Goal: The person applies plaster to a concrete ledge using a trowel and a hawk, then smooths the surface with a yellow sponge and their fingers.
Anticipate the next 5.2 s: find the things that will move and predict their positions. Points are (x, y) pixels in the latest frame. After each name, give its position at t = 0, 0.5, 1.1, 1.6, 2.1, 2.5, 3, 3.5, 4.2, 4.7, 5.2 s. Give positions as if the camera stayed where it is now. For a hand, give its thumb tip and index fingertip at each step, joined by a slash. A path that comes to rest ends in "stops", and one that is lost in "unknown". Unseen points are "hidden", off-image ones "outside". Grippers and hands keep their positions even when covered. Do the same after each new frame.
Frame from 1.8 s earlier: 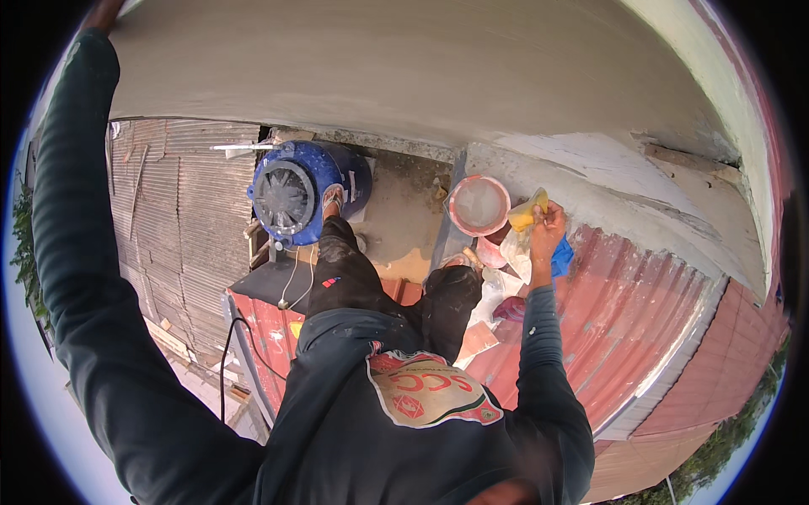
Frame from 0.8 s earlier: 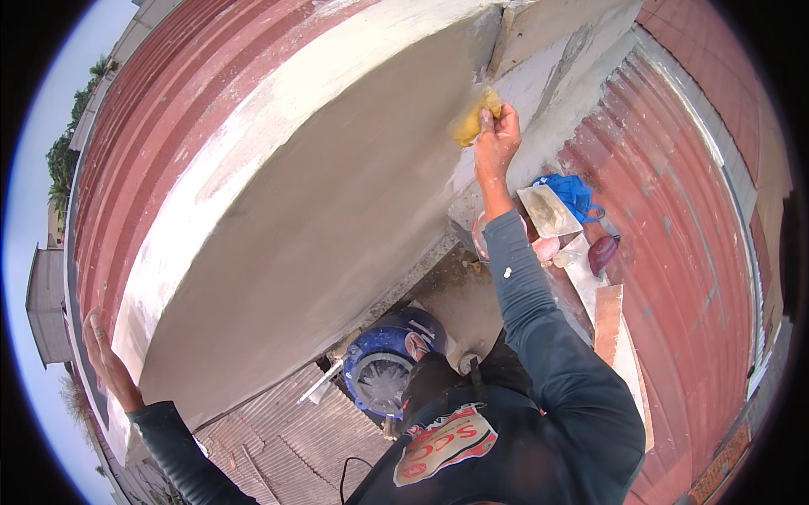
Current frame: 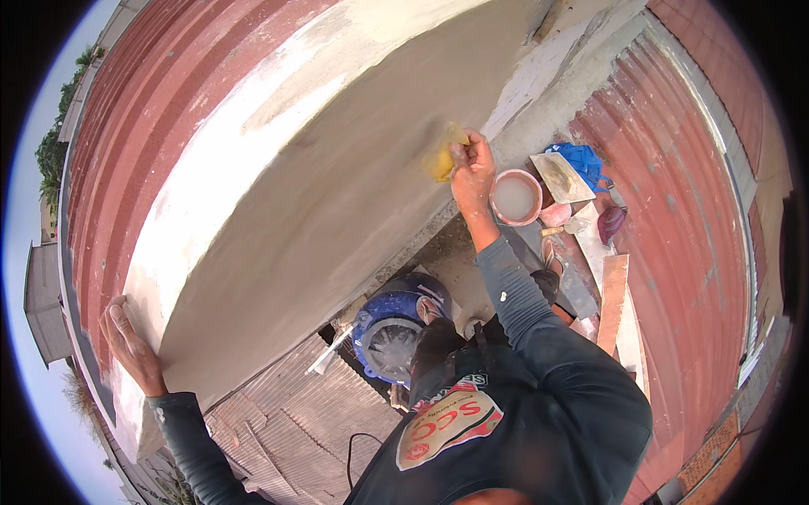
yellow sponge: (446, 153) (349, 254) (509, 207) hidden hidden hidden hidden (510, 140) (522, 79) (504, 94) (454, 130)
left hand: (112, 307)/(121, 298) (109, 308)/(119, 300) (133, 303)/(131, 297) (149, 286)/(144, 284) (155, 283)/(145, 284) (155, 280)/(142, 283) (147, 280)/(131, 284) (120, 327)/(107, 325) (114, 331)/(109, 322) (103, 320)/(114, 317) (106, 313)/(116, 314)
right hand: (453, 144)/(456, 134) (359, 245)/(358, 233) (507, 210)/(510, 196) (506, 199)/(512, 192) (500, 206)/(501, 206) (504, 209)/(507, 206) (504, 207)/(507, 206) (519, 137)/(519, 130) (518, 81)/(523, 76) (510, 89)/(513, 85) (460, 126)/(466, 118)

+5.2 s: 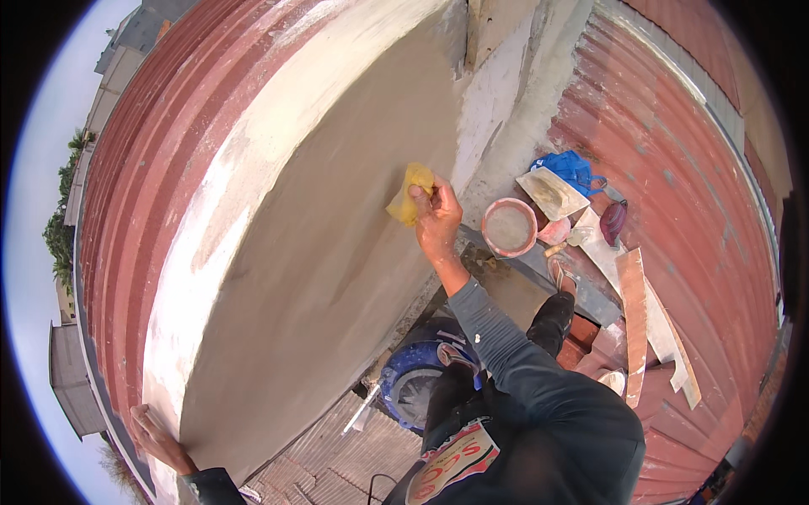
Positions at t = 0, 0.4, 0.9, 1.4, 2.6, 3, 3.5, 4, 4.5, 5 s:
yellow sponge: (411, 194) (333, 286) (343, 265) (346, 277) (310, 397) (312, 444) (235, 469) (200, 457) (190, 496) (232, 473)
left hand: (134, 411)/(144, 410) (135, 405)/(144, 402) (134, 399)/(142, 396) (136, 397)/(144, 395) (133, 430)/(132, 424) (305, 445)/(294, 418) (235, 478)/(230, 475) (201, 455)/(198, 464) (183, 502)/(188, 502) (230, 480)/(232, 480)
right hand: (415, 189)/(420, 177) (349, 283)/(347, 271) (347, 263)/(351, 248) (342, 283)/(344, 272) (306, 394)/(299, 383) (303, 446)/(285, 443) (138, 406)/(120, 379) (140, 445)/(131, 423) (147, 455)/(137, 428) (146, 459)/(148, 441)

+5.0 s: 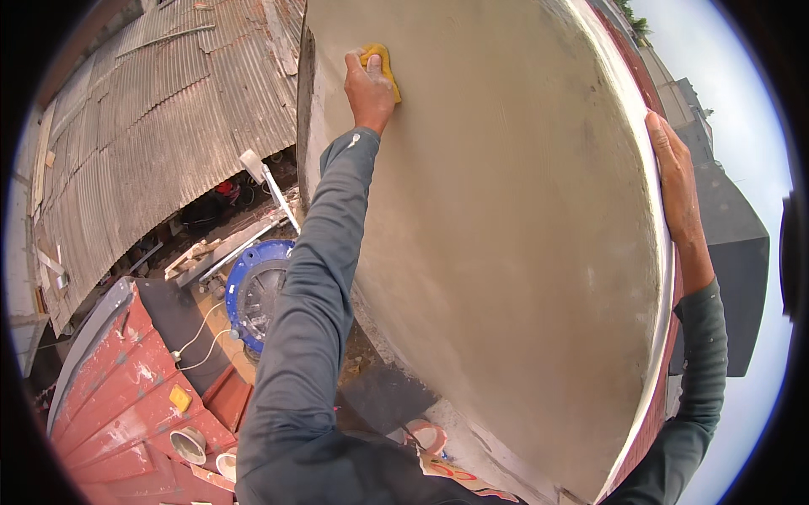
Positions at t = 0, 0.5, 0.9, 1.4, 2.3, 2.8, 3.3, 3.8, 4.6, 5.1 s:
yellow sponge: (380, 72) (435, 166) (451, 211) (358, 108) (405, 71) (327, 41) (387, 40) (403, 120) (432, 60) outside
left hand: (373, 57)/(366, 56) (432, 172)/(427, 157) (459, 212)/(446, 205) (357, 99)/(352, 109) (405, 66)/(396, 71) (325, 39)/(322, 49) (388, 29)/(382, 42) (405, 111)/(400, 120) (439, 47)/(427, 56) outside
right hand: (652, 117)/(632, 124) (659, 128)/(640, 134) (673, 132)/(652, 124) (681, 150)/(664, 140) (694, 178)/(684, 159) (663, 119)/(643, 112) (664, 129)/(642, 129) (656, 124)/(638, 131) (667, 134)/(643, 133) (672, 127)/(645, 126)

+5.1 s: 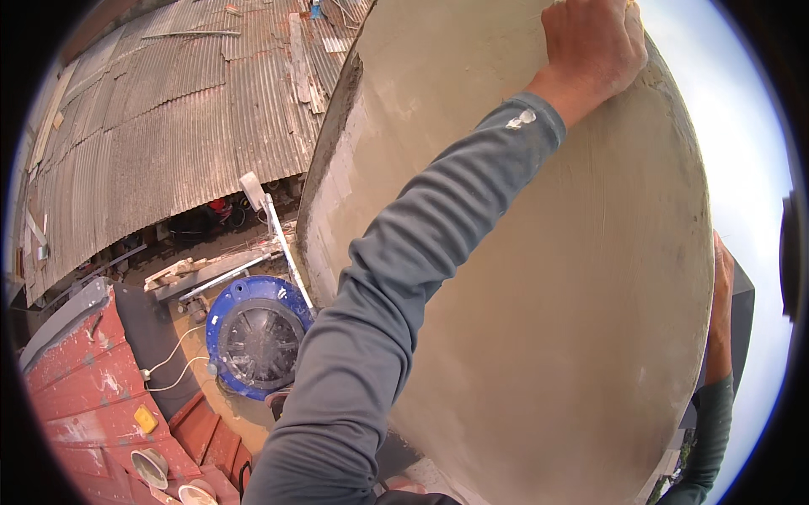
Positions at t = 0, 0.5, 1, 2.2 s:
yellow sponge: (628, 5) (532, 56) (505, 44) (664, 185)
left hand: (614, 15)/outside (532, 43)/(519, 54) (510, 31)/(497, 42) (657, 206)/(638, 203)

